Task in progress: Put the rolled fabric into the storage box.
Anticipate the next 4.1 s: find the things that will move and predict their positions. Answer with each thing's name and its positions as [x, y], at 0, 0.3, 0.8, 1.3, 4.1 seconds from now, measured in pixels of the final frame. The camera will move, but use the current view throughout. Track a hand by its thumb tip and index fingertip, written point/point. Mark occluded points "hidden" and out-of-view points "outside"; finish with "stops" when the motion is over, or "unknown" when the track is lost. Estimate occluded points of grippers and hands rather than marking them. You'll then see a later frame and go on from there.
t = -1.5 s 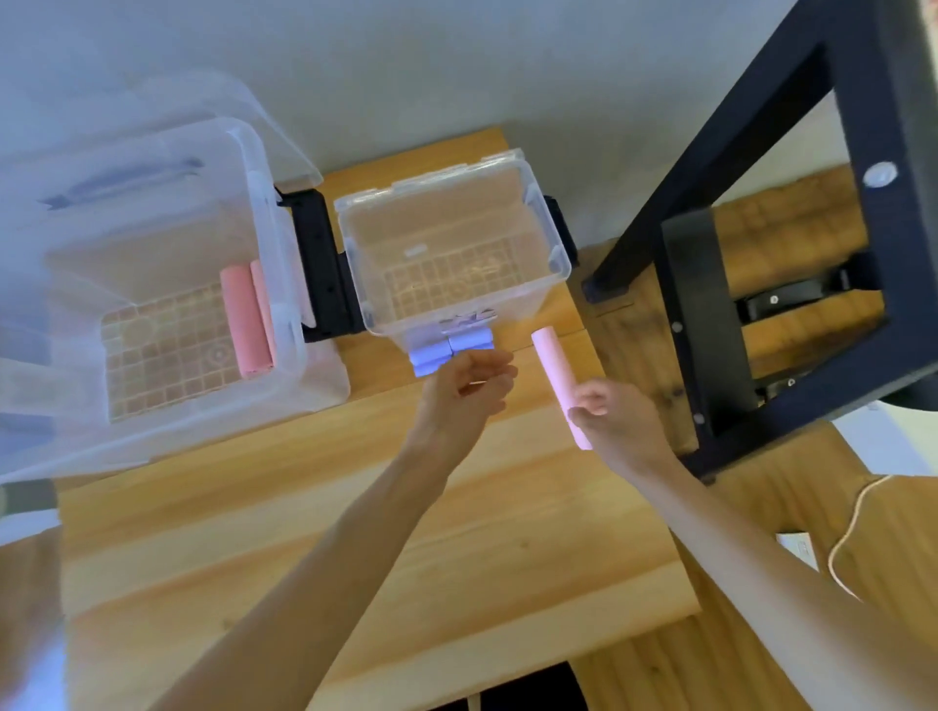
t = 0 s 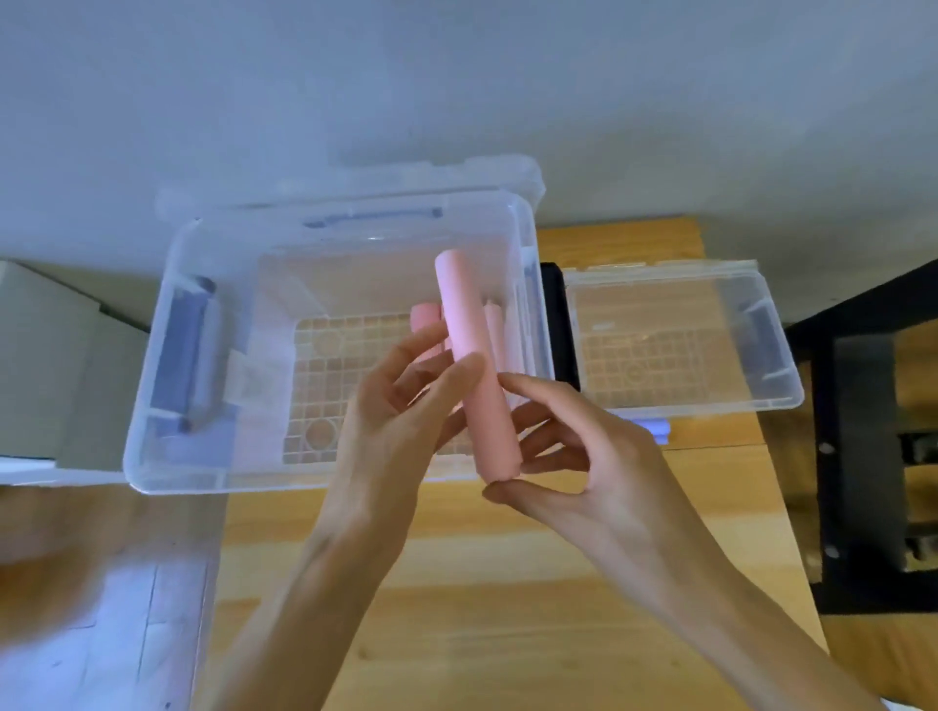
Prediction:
pale pink fabric roll: [476, 365] [371, 342] [382, 349] [401, 355] [367, 346]
large clear lid with black handle: [359, 223] [359, 223] [359, 223] [359, 223] [320, 294]
left hand: [480, 361]/[468, 325] [371, 337]/[369, 323] [384, 353]/[383, 342] [402, 358]/[391, 341] [116, 315]/[102, 236]
right hand: [479, 494]/[484, 382] [356, 412]/[351, 342] [371, 379]/[375, 360] [399, 381]/[399, 370] [502, 300]/[494, 226]

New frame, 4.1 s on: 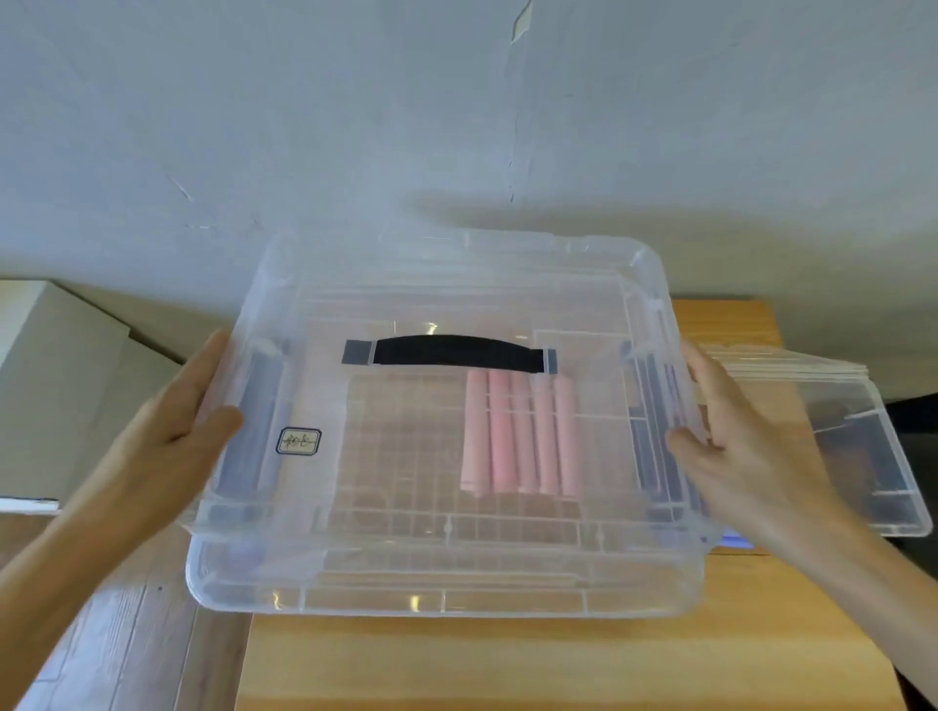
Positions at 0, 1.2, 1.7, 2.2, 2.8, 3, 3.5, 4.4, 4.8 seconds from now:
large clear lid with black handle: [451, 384] [453, 444] [451, 436] [454, 440] [447, 430] stops
left hand: [247, 404]/[260, 321] [230, 465]/[206, 398] [247, 418]/[230, 404] [273, 374]/[251, 422] [264, 368]/[229, 428] [262, 365]/[236, 419] [253, 365]/[218, 393] [251, 368]/[215, 394] [257, 378]/[223, 344]
right hand: [669, 419]/[661, 334] [660, 490]/[677, 403] [637, 431]/[654, 394] [644, 431]/[667, 392] [647, 415]/[678, 389] [642, 420]/[646, 429] [641, 419]/[647, 425] [643, 417]/[651, 457] [635, 420]/[640, 447]

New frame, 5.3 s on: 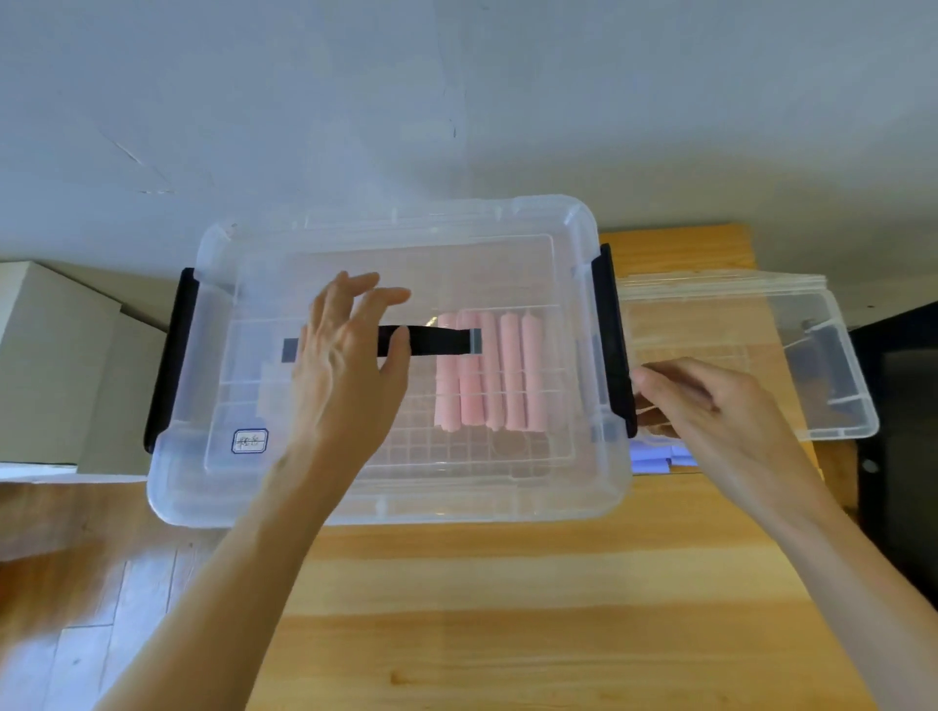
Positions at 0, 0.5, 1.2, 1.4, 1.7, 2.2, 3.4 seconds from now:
pair of small purple fabric rolls: [649, 457] [649, 457] [649, 457] [652, 457] [649, 460] [644, 476] [709, 360]
pair of small purple fabric rolls: [684, 454] [684, 454] [684, 454] [688, 454] [679, 461] [690, 472] [724, 364]
left hand: [391, 329]/[397, 293] [681, 432]/[699, 407] [642, 495]/[674, 451] [635, 498]/[666, 454] [637, 492]/[666, 457] [648, 494]/[654, 473] [736, 361]/[743, 366]
right hand: [638, 372]/[625, 381] [781, 458]/[770, 465] [746, 474]/[719, 450] [737, 485]/[718, 454] [725, 494]/[719, 469] [714, 495]/[727, 480] [720, 362]/[714, 359]

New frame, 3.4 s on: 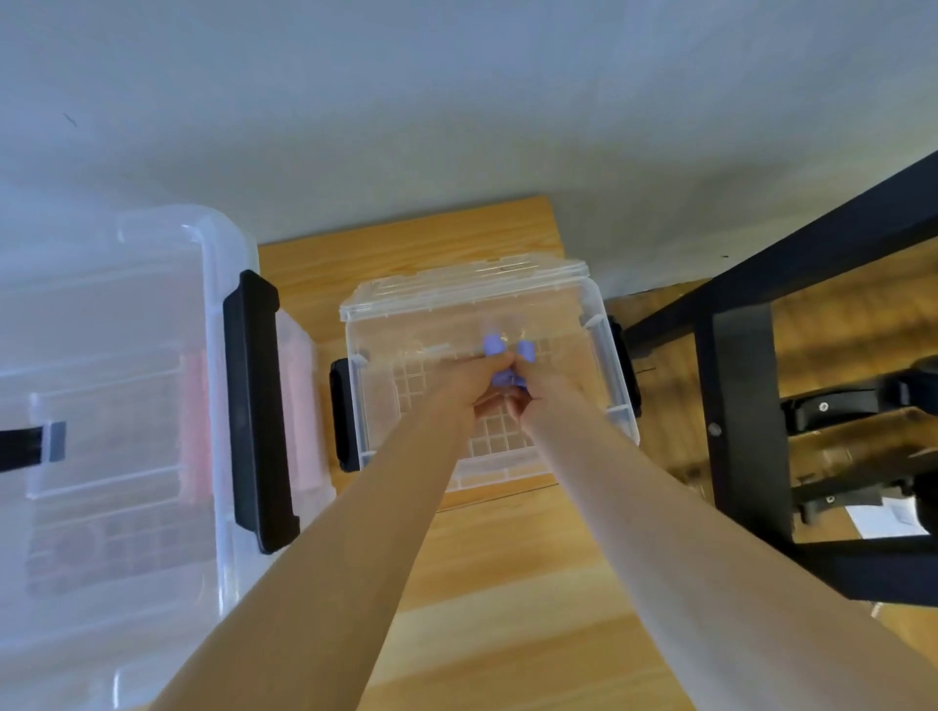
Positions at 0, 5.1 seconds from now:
pair of small purple fabric rolls: [498, 361] [526, 358]
pair of small purple fabric rolls: [525, 359] [551, 349]
right hand: [502, 365]/[498, 361] [540, 334]/[527, 334]

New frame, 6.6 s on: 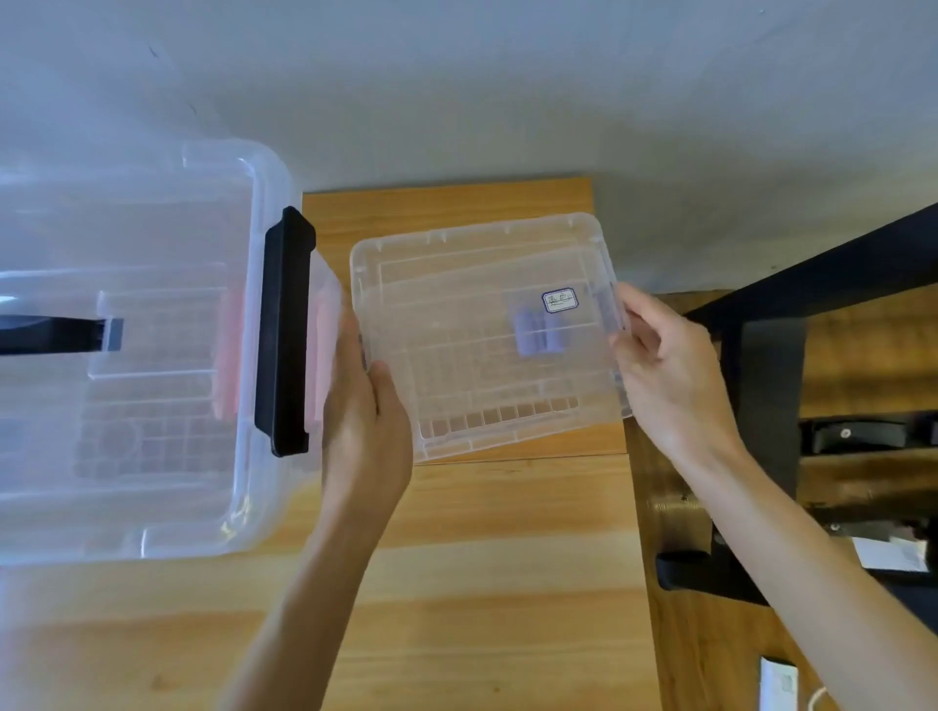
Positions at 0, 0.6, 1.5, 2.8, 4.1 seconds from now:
small clear lid with label: [490, 330] [498, 376] [500, 383] stops
small clear box with black latches: [491, 359] [498, 391] [500, 394] [499, 395] [493, 407]
left hand: [376, 357]/[345, 289] [380, 418]/[355, 356] [389, 351]/[347, 343] [383, 352]/[372, 324] [446, 367]/[454, 324]
right hand: [612, 329]/[600, 276] [618, 416]/[620, 356] [603, 351]/[657, 332] [604, 355]/[626, 352] [603, 388]/[612, 378]

